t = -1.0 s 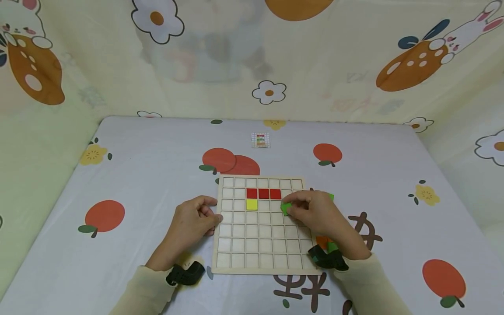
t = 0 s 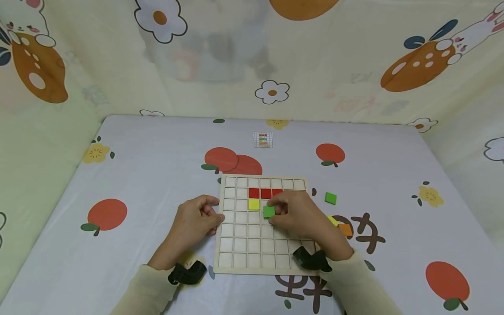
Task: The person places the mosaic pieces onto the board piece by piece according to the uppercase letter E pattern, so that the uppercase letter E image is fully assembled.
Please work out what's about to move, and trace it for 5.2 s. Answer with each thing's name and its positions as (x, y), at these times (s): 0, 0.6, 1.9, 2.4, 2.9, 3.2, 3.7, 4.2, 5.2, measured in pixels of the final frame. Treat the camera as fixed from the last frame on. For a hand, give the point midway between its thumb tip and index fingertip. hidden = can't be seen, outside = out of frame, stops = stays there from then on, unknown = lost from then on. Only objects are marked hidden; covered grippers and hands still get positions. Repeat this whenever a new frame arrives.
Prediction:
green square mosaic tile: (269, 212) (257, 217) stops
green square mosaic tile: (331, 199) (331, 199) (331, 199) (331, 199) (330, 198) (329, 197) (328, 197) (330, 196) (319, 199)
right hand: (276, 213) (264, 217) (262, 217) (262, 218) (298, 195) (326, 188) (334, 194) (332, 195) (325, 199)

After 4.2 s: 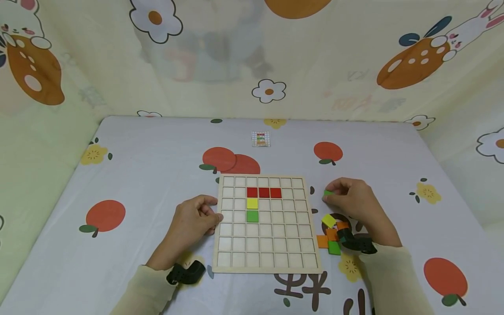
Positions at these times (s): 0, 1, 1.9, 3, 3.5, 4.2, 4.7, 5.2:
green square mosaic tile: (328, 194) (317, 197) (284, 206) (267, 215) stops
right hand: (330, 193) (323, 197) (291, 207) (275, 217) stops

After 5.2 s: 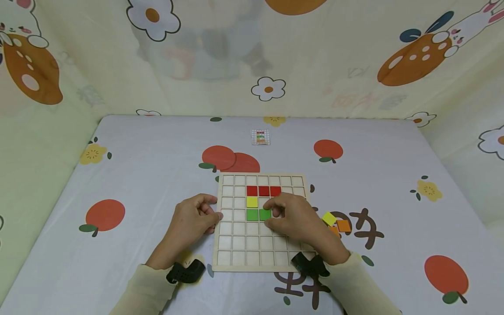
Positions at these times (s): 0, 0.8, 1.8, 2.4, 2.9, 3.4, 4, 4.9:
green square mosaic tile: hidden hidden (334, 245) (329, 250) (324, 245) (322, 239) (311, 230) (284, 212)
right hand: (273, 215) (288, 205) (338, 244) (336, 245) (330, 240) (327, 239) (317, 231) (292, 213)

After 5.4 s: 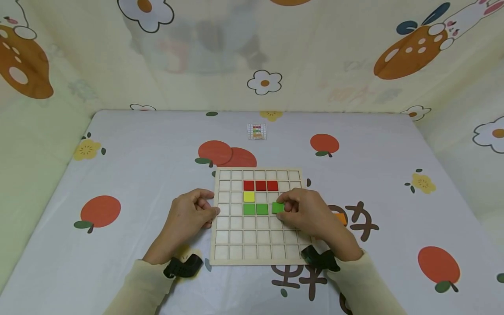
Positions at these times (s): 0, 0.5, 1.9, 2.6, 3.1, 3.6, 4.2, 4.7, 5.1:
right hand: (284, 209) (284, 210) (283, 209) (283, 209) (283, 209) (283, 209) (286, 208) (321, 197) (329, 210)

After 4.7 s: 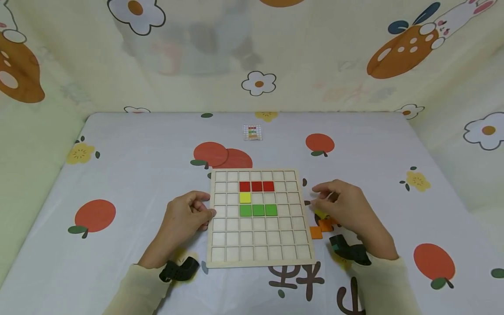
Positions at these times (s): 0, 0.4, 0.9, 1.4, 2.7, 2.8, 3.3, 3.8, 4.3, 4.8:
yellow square mosaic tile: (320, 214) (320, 211) (314, 212) (308, 206) (299, 204) (295, 206) (276, 216) (259, 221) (251, 222) (248, 223)
right hand: (317, 196) (325, 209) (320, 209) (313, 201) (305, 205) (302, 207) (283, 216) (268, 222) (260, 223) (257, 223)

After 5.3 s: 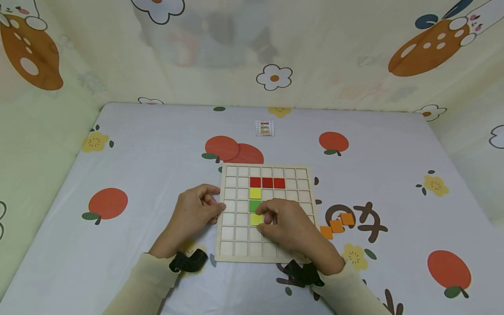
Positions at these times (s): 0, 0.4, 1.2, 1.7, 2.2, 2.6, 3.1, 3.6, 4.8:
orange square mosaic tile: (326, 232) (326, 232) (327, 232) (327, 232) (328, 233) (327, 233) (326, 230) (328, 231) (274, 232)
right hand: (266, 220) (264, 221) (302, 210) (331, 229) (333, 232) (331, 230) (330, 228) (331, 231) (279, 233)

